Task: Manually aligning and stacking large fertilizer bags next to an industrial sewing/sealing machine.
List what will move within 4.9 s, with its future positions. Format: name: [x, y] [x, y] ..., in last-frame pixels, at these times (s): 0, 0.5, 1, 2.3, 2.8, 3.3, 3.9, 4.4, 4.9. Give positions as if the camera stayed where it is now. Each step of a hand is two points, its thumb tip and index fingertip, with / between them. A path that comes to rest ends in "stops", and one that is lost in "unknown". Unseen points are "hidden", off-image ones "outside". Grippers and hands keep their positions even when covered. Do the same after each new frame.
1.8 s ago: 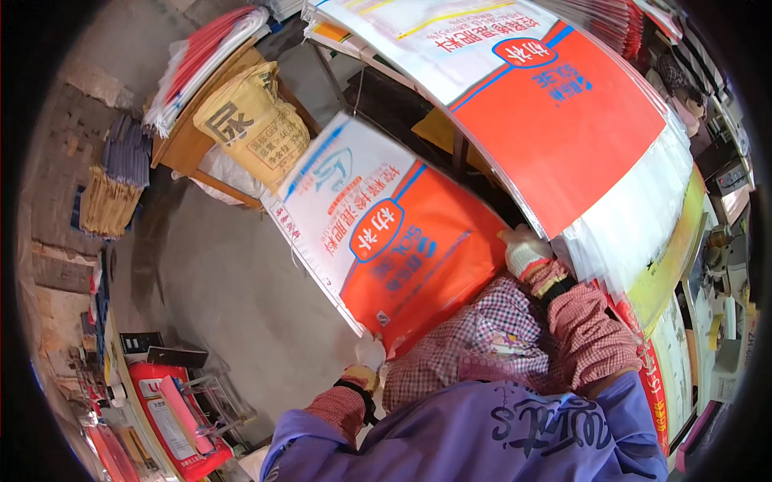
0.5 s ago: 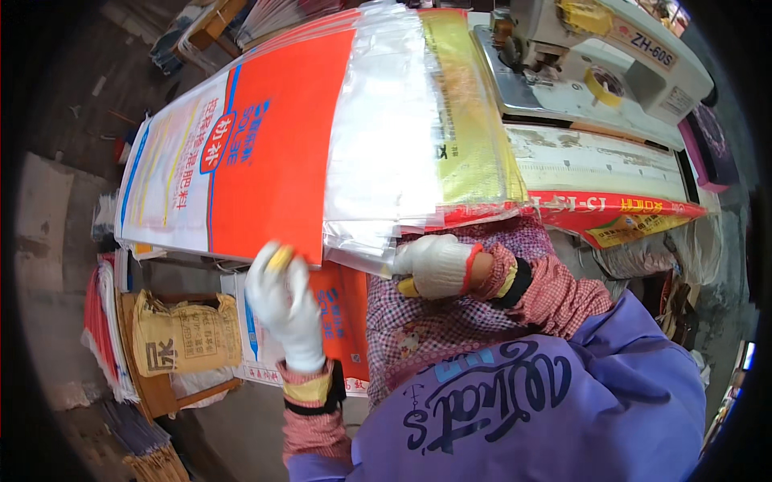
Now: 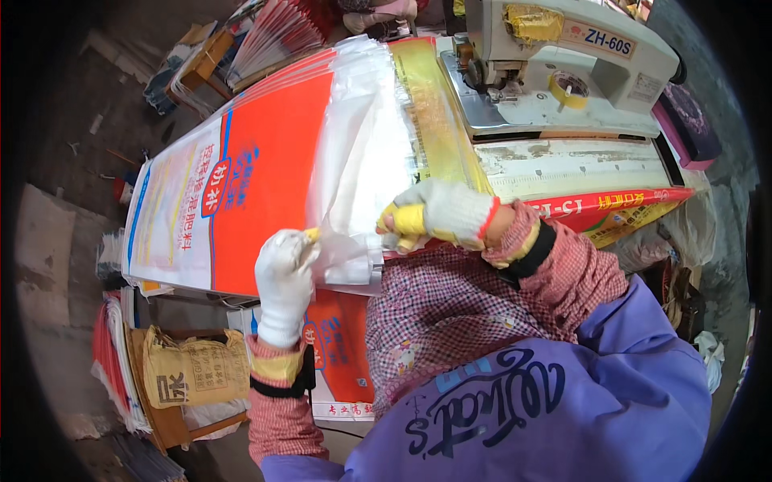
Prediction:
orange and white fertilizer bag: [239, 193] [237, 193] [231, 180] [242, 223] [229, 197] [290, 173] [285, 200] [293, 242] [363, 226]
left hand: [315, 248]/[310, 238] [301, 218]/[295, 208] [194, 169]/[194, 172] [337, 140]/[343, 129] outside outside outside [408, 14]/[401, 11] [446, 72]/[449, 69]
right hand: [381, 221]/[385, 231] [298, 166]/[313, 176] [339, 137]/[331, 124] [242, 172]/[240, 160] [297, 257]/[283, 249] [435, 242]/[437, 237] [452, 161]/[442, 161] [439, 152]/[428, 138] [527, 238]/[521, 219]

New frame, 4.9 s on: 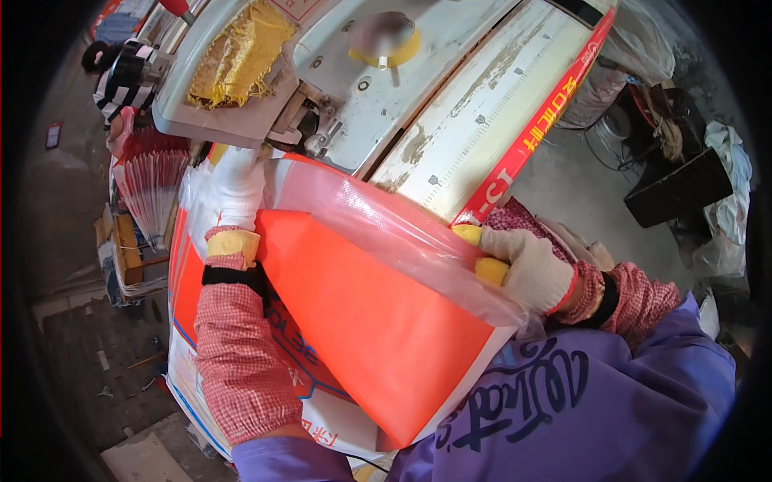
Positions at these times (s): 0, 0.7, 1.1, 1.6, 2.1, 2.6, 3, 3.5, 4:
orange and white fertilizer bag: [338, 319] [318, 290] [260, 276] [234, 234] [233, 218] [237, 251] [251, 269] [264, 284] [230, 257]
left hand: [263, 149]/[262, 142] [211, 135]/[212, 140] [199, 185]/[197, 183] [370, 337]/[357, 313] [360, 316]/[371, 224] [309, 395]/[256, 384] [453, 397]/[437, 392] [450, 394]/[443, 388] [315, 414]/[285, 406]
right hand: [468, 273]/[450, 248] [377, 220]/[406, 230] [312, 188]/[311, 182] [287, 180]/[289, 174] [288, 187]/[292, 180] [292, 196]/[296, 184] [362, 302]/[356, 284] [320, 219]/[328, 203] [344, 245]/[341, 239]

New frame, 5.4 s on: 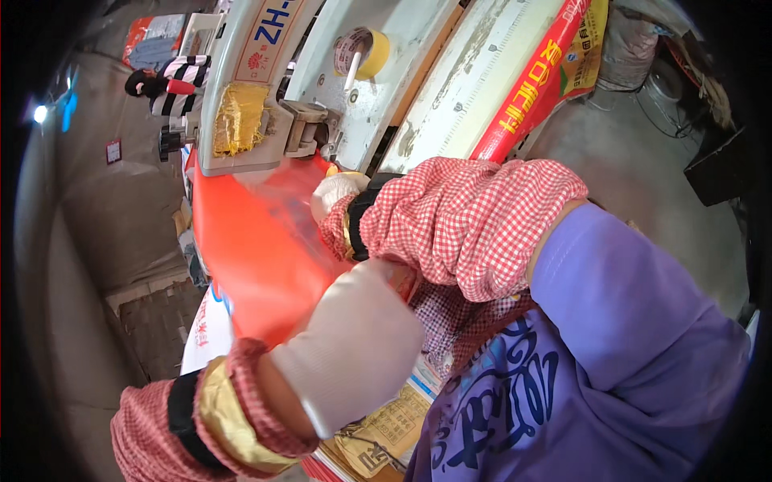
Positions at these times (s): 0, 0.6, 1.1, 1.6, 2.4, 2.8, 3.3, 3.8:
orange and white fertilizer bag: [265, 259] [306, 277] [266, 261] [224, 230] [232, 277] [255, 243] [320, 334] [335, 338]
left hand: [405, 338]/[388, 334] [317, 266]/[328, 224] [418, 306]/[420, 297] [299, 166]/[295, 163] [239, 323]/[191, 298] [270, 318]/[265, 307] [309, 394]/[306, 389] [405, 392]/[403, 388]
right hand: [318, 198]/[323, 211] [328, 216]/[328, 221] [346, 193]/[354, 187] [327, 209]/[318, 176] [257, 268]/[257, 265] [275, 240]/[266, 228] [398, 405]/[389, 405] [330, 260]/[328, 255]

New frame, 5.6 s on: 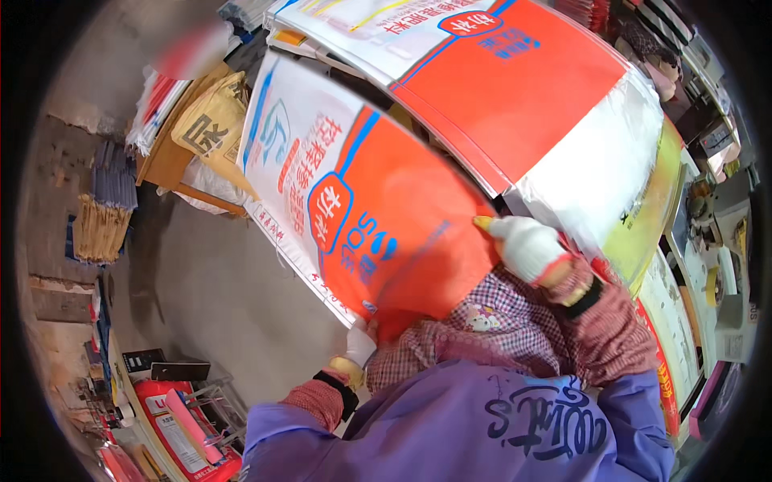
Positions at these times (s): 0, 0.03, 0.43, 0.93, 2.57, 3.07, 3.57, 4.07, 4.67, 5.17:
orange and white fertilizer bag: [350, 217] [350, 216] [368, 225] [377, 214] [368, 226] [379, 218] [372, 215] [381, 212] [376, 214] [383, 208]
left hand: [375, 320]/[367, 317] [373, 322]/[365, 320] [365, 308]/[361, 310] [372, 256]/[358, 240] [325, 274]/[337, 282] [365, 277]/[366, 291] [347, 268]/[353, 269] [351, 280]/[364, 279] [346, 272]/[362, 280] [357, 283]/[381, 277]
right hand: [494, 230]/[495, 221] [485, 224]/[495, 224] [476, 208]/[479, 201] [494, 262]/[488, 232] [641, 199]/[641, 174] [639, 195]/[637, 169] [644, 193]/[642, 169] stops

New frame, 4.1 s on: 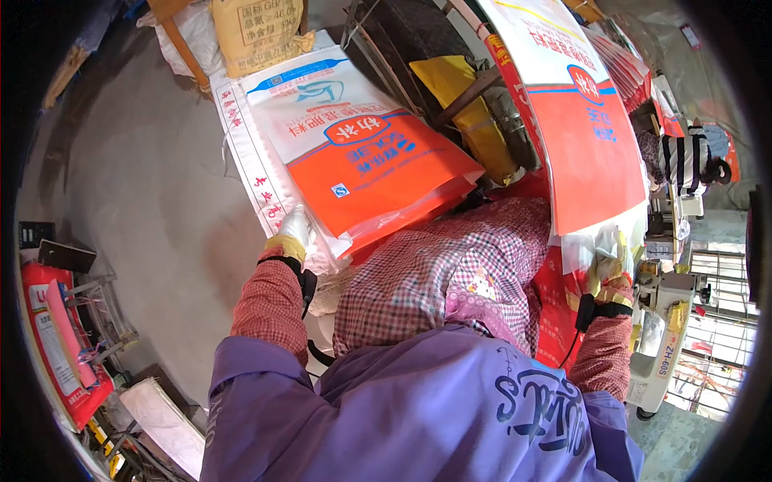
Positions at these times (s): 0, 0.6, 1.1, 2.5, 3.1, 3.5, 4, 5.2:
orange and white fertilizer bag: [359, 145] [359, 144] [363, 143] [366, 137] [364, 135] [363, 134] [357, 128] [352, 130]
left hand: [297, 200]/[308, 205] [304, 188]/[308, 205] [303, 206]/[324, 210] [347, 234]/[341, 227] [318, 242]/[313, 233] [314, 232]/[312, 221] [318, 222]/[309, 215] [329, 190]/[323, 180]

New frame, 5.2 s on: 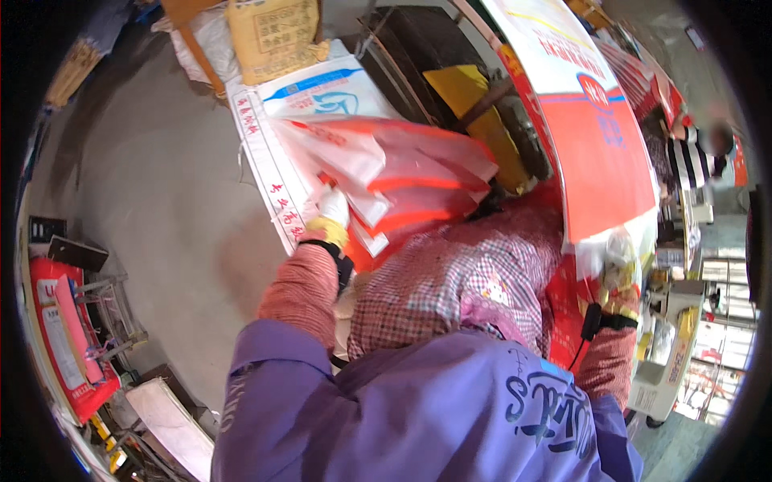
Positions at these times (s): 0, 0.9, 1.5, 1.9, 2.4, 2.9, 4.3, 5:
orange and white fertilizer bag: [368, 139] [380, 144] [374, 137] [370, 139] [372, 141] [373, 140] [576, 235] [576, 235]
orange and white fertilizer bag: [591, 106] [591, 106] [591, 106] [591, 106] [591, 106] [591, 106] [605, 113] [635, 133]
left hand: [345, 197]/[339, 188] [350, 224]/[358, 221] [358, 205]/[358, 206] [351, 213]/[347, 215] [346, 215]/[343, 213] [338, 217]/[338, 206] [643, 216]/[638, 204] [681, 138]/[682, 136]
right hand: [622, 255]/[620, 241] [628, 254]/[626, 242] [628, 251]/[626, 238] [626, 252]/[625, 239] [625, 248]/[624, 235] [621, 249]/[621, 236] [641, 189]/[628, 193] [637, 205]/[635, 192]

